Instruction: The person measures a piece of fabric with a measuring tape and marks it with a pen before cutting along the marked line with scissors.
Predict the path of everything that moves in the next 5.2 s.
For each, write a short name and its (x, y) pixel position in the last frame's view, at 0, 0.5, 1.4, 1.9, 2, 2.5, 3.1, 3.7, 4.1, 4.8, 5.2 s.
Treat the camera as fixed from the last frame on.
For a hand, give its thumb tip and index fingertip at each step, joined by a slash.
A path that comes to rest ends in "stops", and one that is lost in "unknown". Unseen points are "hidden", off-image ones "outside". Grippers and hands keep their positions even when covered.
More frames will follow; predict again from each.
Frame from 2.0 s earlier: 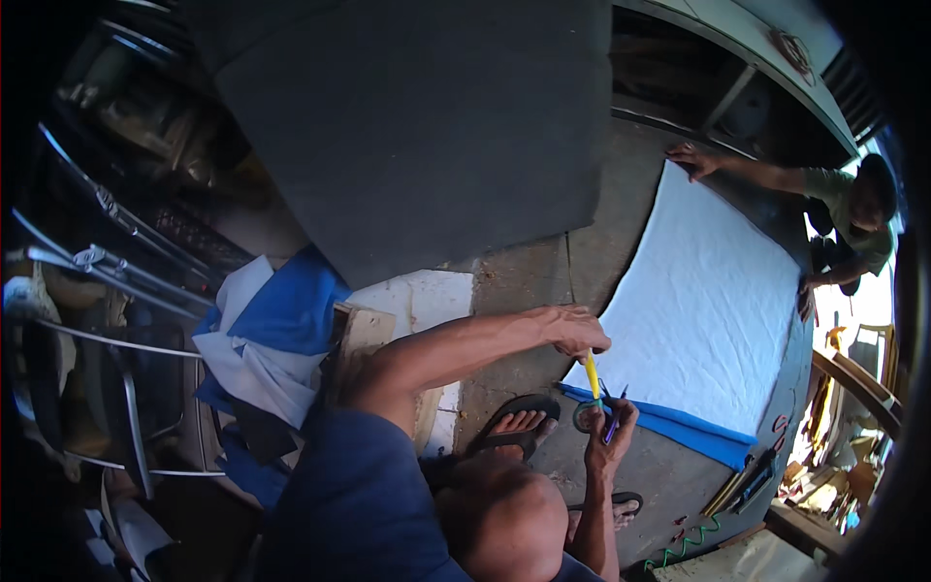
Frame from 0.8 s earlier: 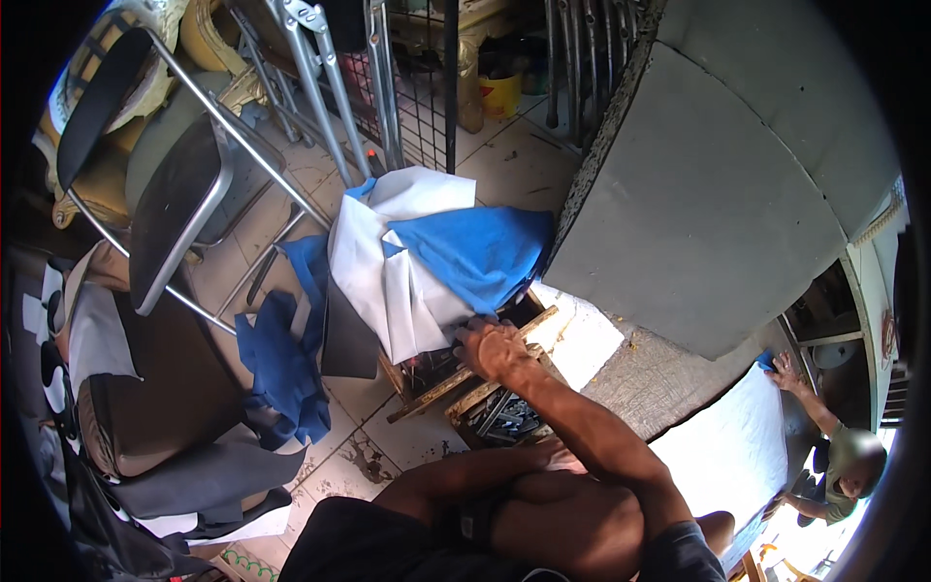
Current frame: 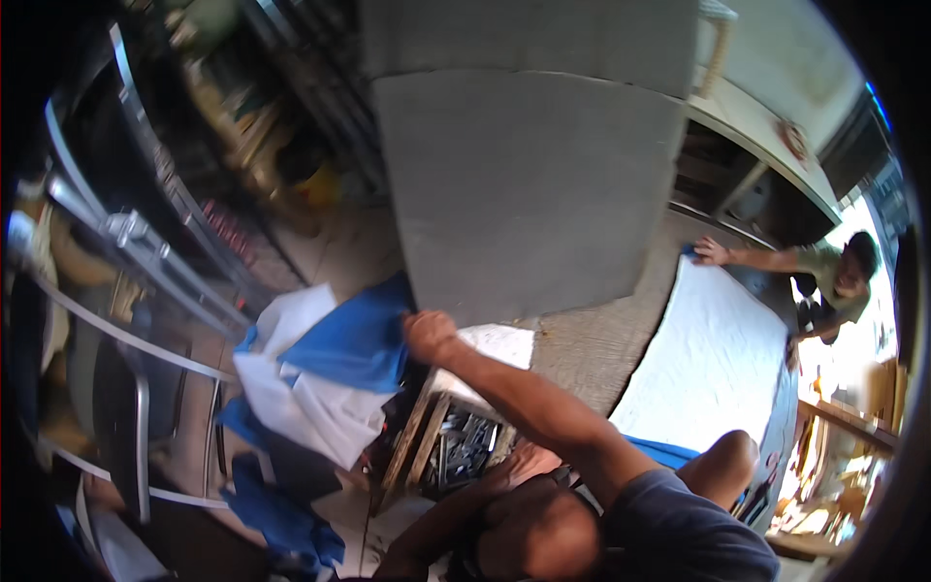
yellow tape measure with teal and pink case: hidden (539, 450) (658, 450) (682, 538) (660, 545) (600, 551) (595, 483) (566, 530) (558, 521) (561, 508) (564, 519)
black pen: hidden hidden hidden (675, 514) (658, 528) hidden hidden hidden hidden (558, 505) (554, 545)
left hand: (550, 462)/(550, 444) (537, 462)/(542, 443) (639, 456)/(654, 429) (657, 383)/(650, 382) (633, 311)/(629, 313) (662, 282)/(667, 284) (635, 345)/(644, 321) (632, 341)/(641, 318) unknown
right hand: (406, 333)/(410, 324) (522, 432)/(527, 396) (655, 455)/(639, 440) (671, 526)/(652, 521) (650, 528)/(634, 526) (573, 543)/(556, 544) (581, 479)/(579, 491) (550, 520)/(537, 532) (558, 510)/(557, 514) (560, 503)/(552, 515) (569, 505)/(562, 515)

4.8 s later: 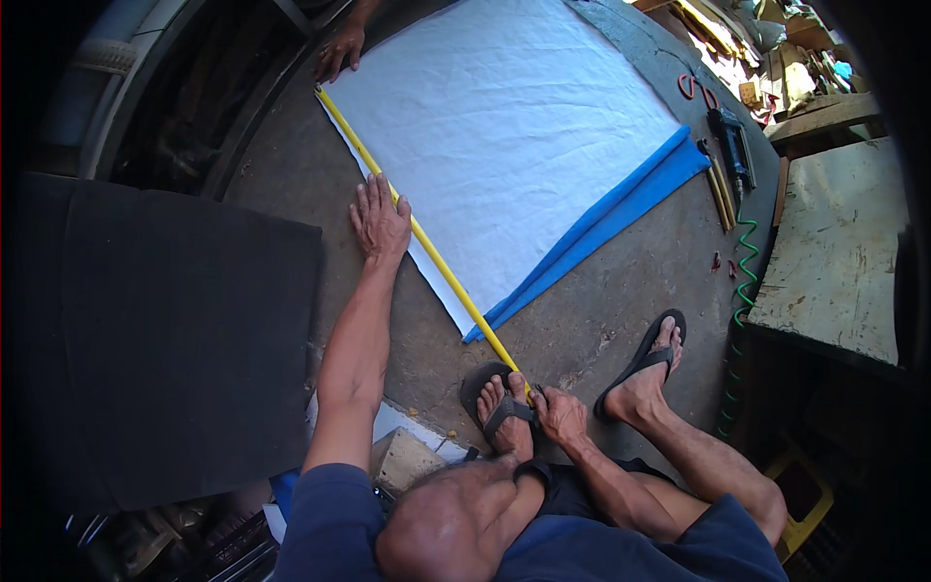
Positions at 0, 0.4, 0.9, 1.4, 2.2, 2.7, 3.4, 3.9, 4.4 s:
yellow tape measure with teal and pink case: (535, 404) (546, 413) (541, 407) (541, 407) (541, 407) (541, 407) (541, 407) (541, 407) (570, 367)
black pen: (537, 393) (573, 428) (490, 268) (358, 97) (348, 109) (351, 114) (501, 317) (346, 470) (331, 494)
right hand: (533, 393)/(545, 401) (543, 386)/(551, 394) (521, 218)/(501, 261) (344, 91)/(350, 99) (340, 114)/(348, 113) (351, 133)/(362, 129) (498, 319)/(494, 308) (354, 493)/(348, 485) (338, 505)/(315, 489)

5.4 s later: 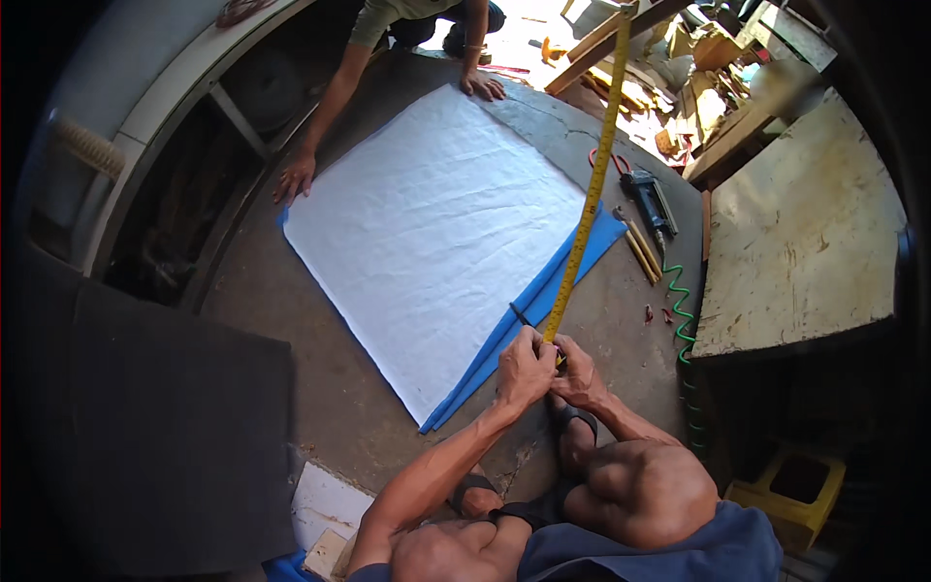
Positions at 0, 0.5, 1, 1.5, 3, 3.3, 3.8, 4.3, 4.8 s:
yellow tape measure with teal and pink case: (557, 358) (590, 379) (634, 391) (648, 390) stops
orange-handled scissors: (607, 160) (607, 160) (607, 160) (607, 160) (517, 441) (492, 458) (477, 456) (473, 455) (467, 449)
left hand: (546, 340)/(539, 347) (583, 341)/(578, 351) (583, 356)/(578, 365) (403, 417)/(393, 434) (448, 420)/(453, 421) (445, 426)/(451, 425) (446, 427)/(453, 425) (445, 427)/(452, 425) (445, 430)/(445, 434)
right hand: (540, 378)/(548, 338) (614, 451)/(622, 431) (623, 392)/(630, 387) (604, 209)/(605, 201) (499, 442)/(524, 446) (475, 452)/(501, 463) (463, 450)/(481, 462) (460, 448)/(478, 460) (453, 443)/(467, 454)

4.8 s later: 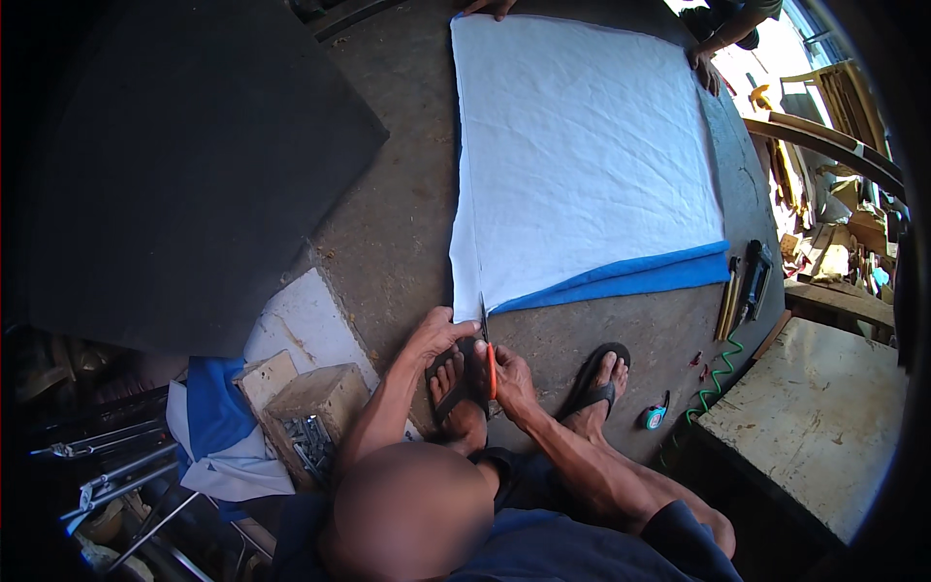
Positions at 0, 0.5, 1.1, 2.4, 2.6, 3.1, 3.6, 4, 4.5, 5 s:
orange-handled scissors: (489, 358) (482, 341) (474, 320) (474, 280) (474, 282) (470, 262) (470, 245) (470, 225) (469, 221) (470, 188)
narrow white and blue fabric strip: hidden hidden hidden hidden hidden hidden hidden (450, 275) (442, 274) (430, 268)
left hand: (477, 325)/(471, 328) (476, 324)/(468, 325) (466, 321)/(470, 322) (466, 327)/(460, 332) (466, 328)/(461, 331) (461, 330)/(455, 332) (460, 333)/(453, 337) (454, 334)/(448, 337) (448, 332)/(444, 334) (436, 334)/(430, 335)
right hand: (481, 343)/(479, 361) (476, 324)/(477, 350) (472, 302)/(468, 328) (466, 267)/(466, 301) (463, 264)/(467, 294) (461, 247)/(464, 279) (460, 232)/(463, 265) (463, 212)/(461, 245) (454, 208)/(461, 242) (449, 179)/(449, 218)

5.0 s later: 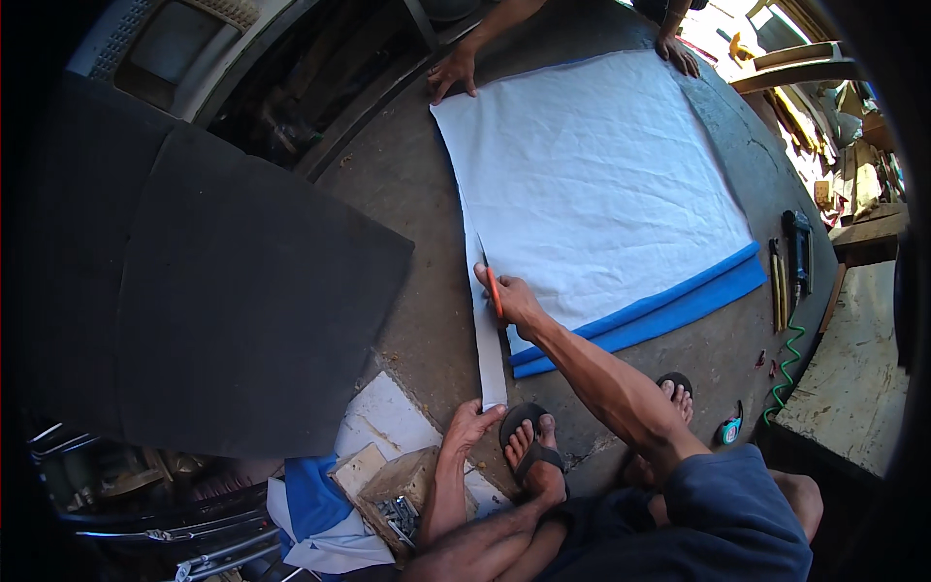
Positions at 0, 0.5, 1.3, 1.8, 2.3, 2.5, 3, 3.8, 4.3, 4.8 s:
orange-handled scissors: (492, 282) (487, 280) (477, 251) (470, 243) (468, 232) (470, 234) (463, 213) (462, 203) (459, 197) (455, 179)
folded white and blue fabric sheet: (596, 204) (590, 206) (594, 205) (593, 202) (591, 201) (592, 202) (588, 202) (592, 191) stops
narrow white and blue fabric strip: (487, 349) (481, 347) (480, 335) (477, 329) (479, 325) (480, 324) (478, 311) (474, 299) (469, 298) (465, 291)
left hand: (504, 407)/(501, 408) (500, 409)/(495, 411) (501, 410)/(497, 412) (501, 408)/(497, 411) (500, 410)/(499, 412) (500, 411)/(499, 414) (500, 412)/(499, 415) (495, 415)/(493, 417) (488, 420)/(487, 418) (483, 421)/(483, 420)
right hand: (478, 269)/(491, 302) (475, 262)/(488, 298) (465, 233)/(482, 273) (460, 225)/(475, 264) (455, 212)/(469, 249) (455, 213)/(472, 248) (451, 197)/(466, 234) (447, 187)/(460, 221) (443, 178)/(455, 211) (440, 163)/(450, 199)

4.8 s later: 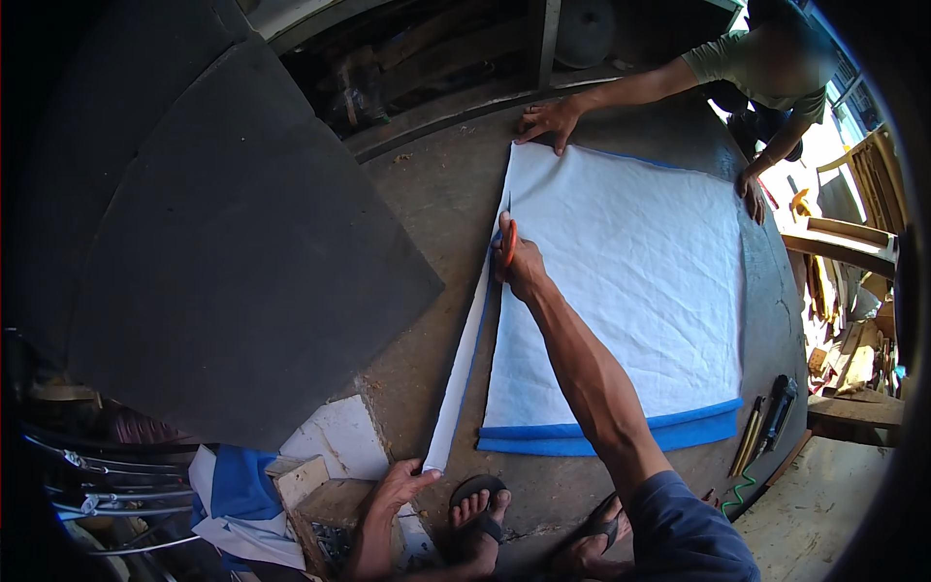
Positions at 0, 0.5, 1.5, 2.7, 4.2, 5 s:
orange-handled scissors: (511, 233) (511, 231) (508, 211) (510, 182) (511, 162) (506, 153)
narrow white and blue fabric strip: (468, 342) (469, 341) (466, 330) (466, 314) (462, 310) (466, 378)
left hand: (441, 475)/(438, 471) (439, 474)/(437, 472) (435, 480)/(431, 477) (436, 484)/(429, 486) (437, 487)/(429, 488) (438, 509)/(436, 502)
right hand: (505, 211)/(496, 249) (504, 205)/(498, 241) (503, 188)/(496, 222) (509, 160)/(497, 192) (508, 138)/(500, 171) (496, 131)/(493, 164)

